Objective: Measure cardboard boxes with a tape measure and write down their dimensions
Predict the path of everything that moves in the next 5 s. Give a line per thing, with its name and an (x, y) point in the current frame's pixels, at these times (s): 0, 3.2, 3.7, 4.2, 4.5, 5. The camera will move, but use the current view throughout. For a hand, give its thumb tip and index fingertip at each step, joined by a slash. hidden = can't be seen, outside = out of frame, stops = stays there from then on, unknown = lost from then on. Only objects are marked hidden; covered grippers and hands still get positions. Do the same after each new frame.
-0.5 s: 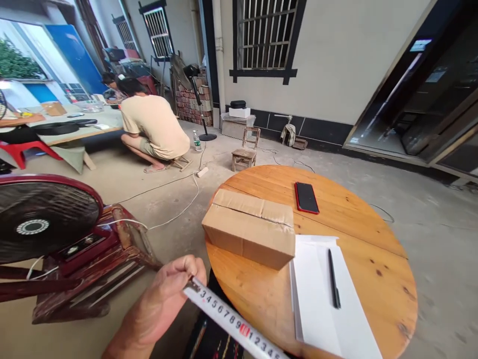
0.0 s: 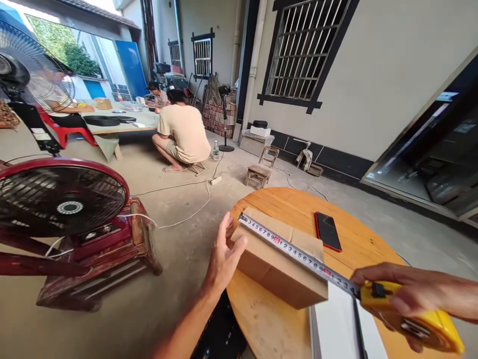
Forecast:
brown cardboard box: (282, 259) (272, 243) stops
yellow tape measure: hidden (330, 264) (319, 306) outside outside (293, 339)
left hand: (243, 235)/(228, 213) (244, 257)/(237, 229) (244, 250)/(243, 234) (246, 252)/(239, 230) (224, 249)/(222, 237) (256, 308)/(267, 284)

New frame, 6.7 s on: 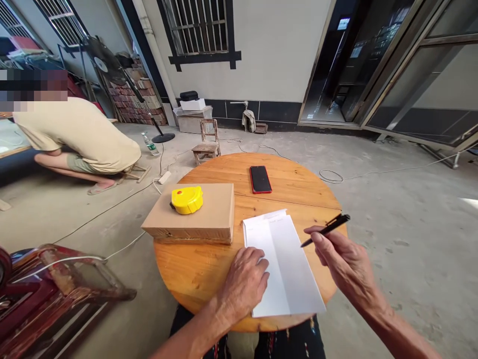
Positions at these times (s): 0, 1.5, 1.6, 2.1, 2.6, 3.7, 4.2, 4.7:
black pen: (326, 229) (280, 227) stops
left hand: (264, 272)/(268, 273) (261, 256)/(262, 243) (261, 256)/(262, 242) (259, 249)/(259, 237) stops
right hand: (312, 233)/(306, 237) (262, 224)/(259, 226) (263, 224)/(259, 226) (261, 226)/(257, 227) (260, 226)/(257, 228) (258, 227)/(255, 229) (259, 227)/(256, 230) (262, 226)/(258, 227)

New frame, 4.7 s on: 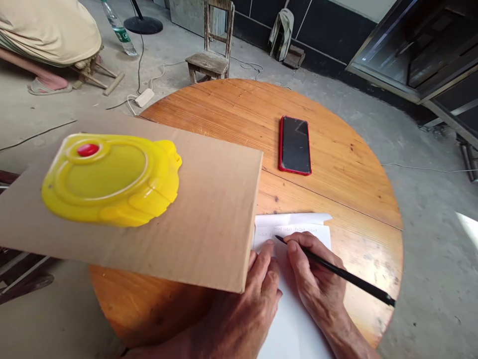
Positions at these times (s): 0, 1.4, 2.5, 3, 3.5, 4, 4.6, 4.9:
black pen: (335, 270) (330, 269) (333, 267) (331, 267) (332, 267) (335, 267) (333, 268) (349, 266)
right hand: (290, 243)/(284, 244) (286, 244)/(280, 246) (290, 243)/(284, 247) (289, 241)/(282, 244) (290, 244)/(284, 248) (292, 242)/(286, 245) (290, 242)/(285, 246) (302, 241)/(296, 243)

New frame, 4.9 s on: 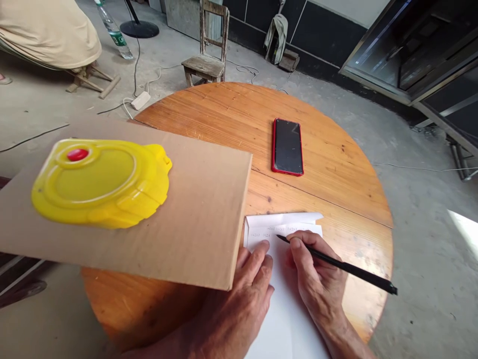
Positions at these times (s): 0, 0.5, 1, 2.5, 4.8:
black pen: (337, 263) (328, 262) (324, 262) (330, 302) (310, 286)
right hand: (293, 240)/(288, 242) (289, 240)/(283, 243) (285, 240)/(280, 244) (326, 277)/(308, 253) unknown

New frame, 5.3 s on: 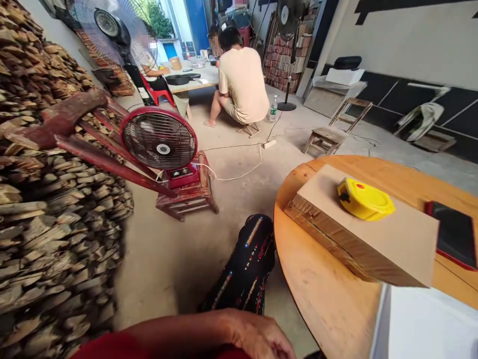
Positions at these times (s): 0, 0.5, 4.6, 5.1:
yellow tape measure: (365, 199) (365, 199) hidden outside
left hand: outside (269, 293)/(279, 296) unknown

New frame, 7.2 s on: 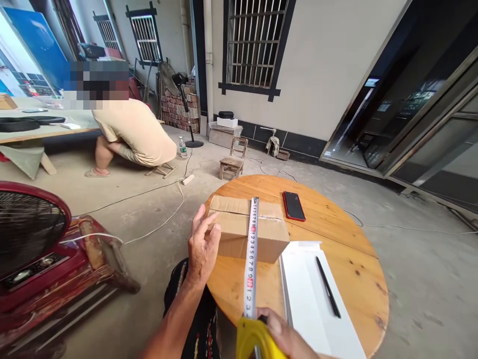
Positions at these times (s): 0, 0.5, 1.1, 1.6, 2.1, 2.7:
brown cardboard box: (249, 228) (249, 228) (243, 229) (238, 216) stops
yellow tape measure: (258, 341) (278, 294) (298, 248) (276, 298) (264, 304) (293, 339)
left hand: (215, 224)/(218, 214) (216, 223)/(218, 213) (213, 235)/(193, 210) (217, 229)/(214, 212) (216, 228)/(215, 211) (199, 219)/(198, 207)

